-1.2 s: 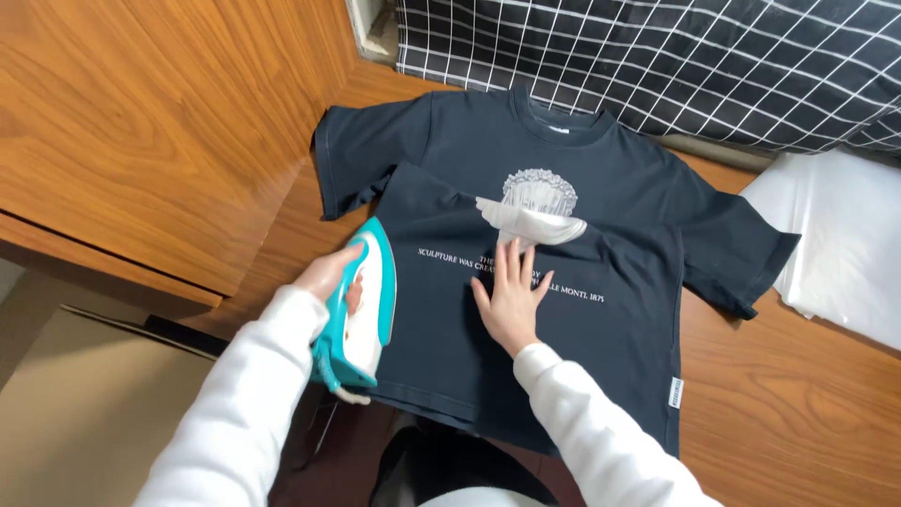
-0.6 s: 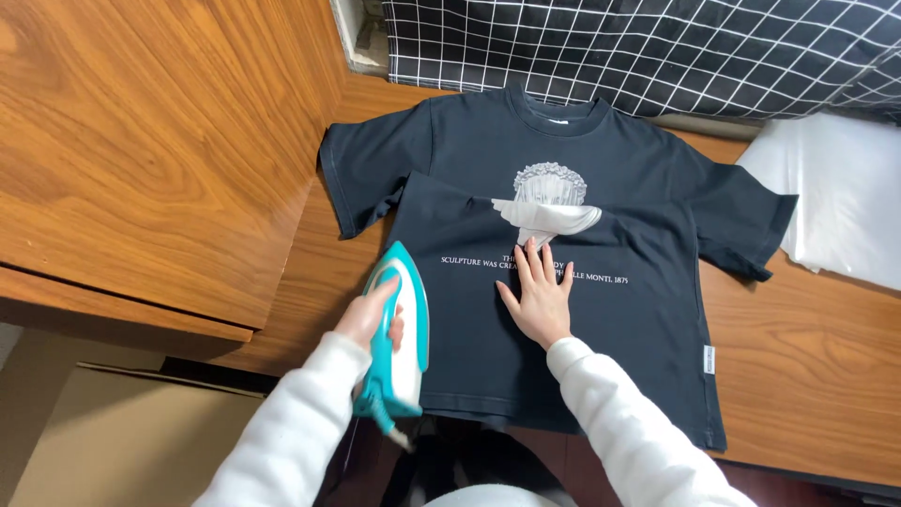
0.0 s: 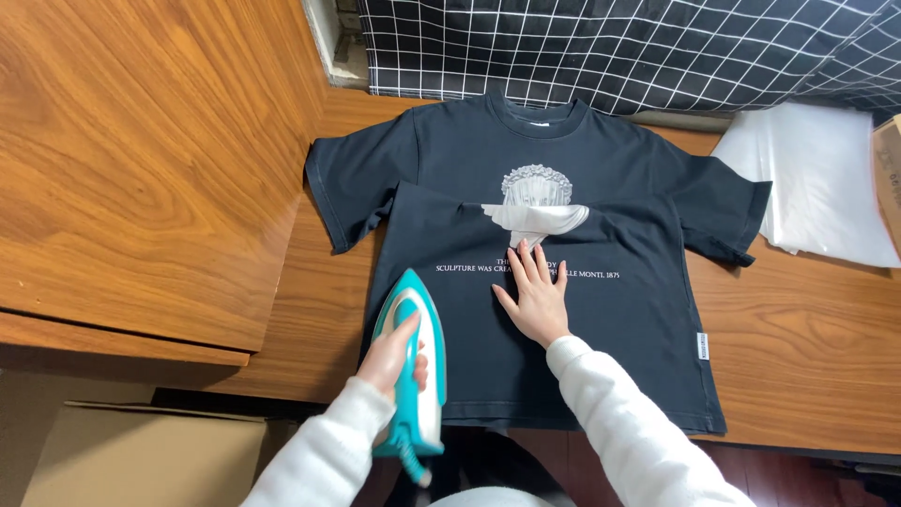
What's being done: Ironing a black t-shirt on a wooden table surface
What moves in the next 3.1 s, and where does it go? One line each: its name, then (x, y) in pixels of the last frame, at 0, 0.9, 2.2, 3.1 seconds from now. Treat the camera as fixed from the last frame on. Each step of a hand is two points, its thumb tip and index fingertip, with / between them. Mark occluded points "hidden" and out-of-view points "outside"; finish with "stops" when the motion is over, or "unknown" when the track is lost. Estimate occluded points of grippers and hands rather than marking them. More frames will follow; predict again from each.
teal and white iron: (412, 366) (429, 344) (640, 355) (707, 347)
left hand: (422, 311)/(421, 345) (392, 309)/(392, 278) (457, 297)/(450, 266) (540, 294)/(532, 261)
right hand: (493, 287)/(509, 251) (401, 304)/(401, 323) (641, 321)/(645, 339) (712, 313)/(716, 329)

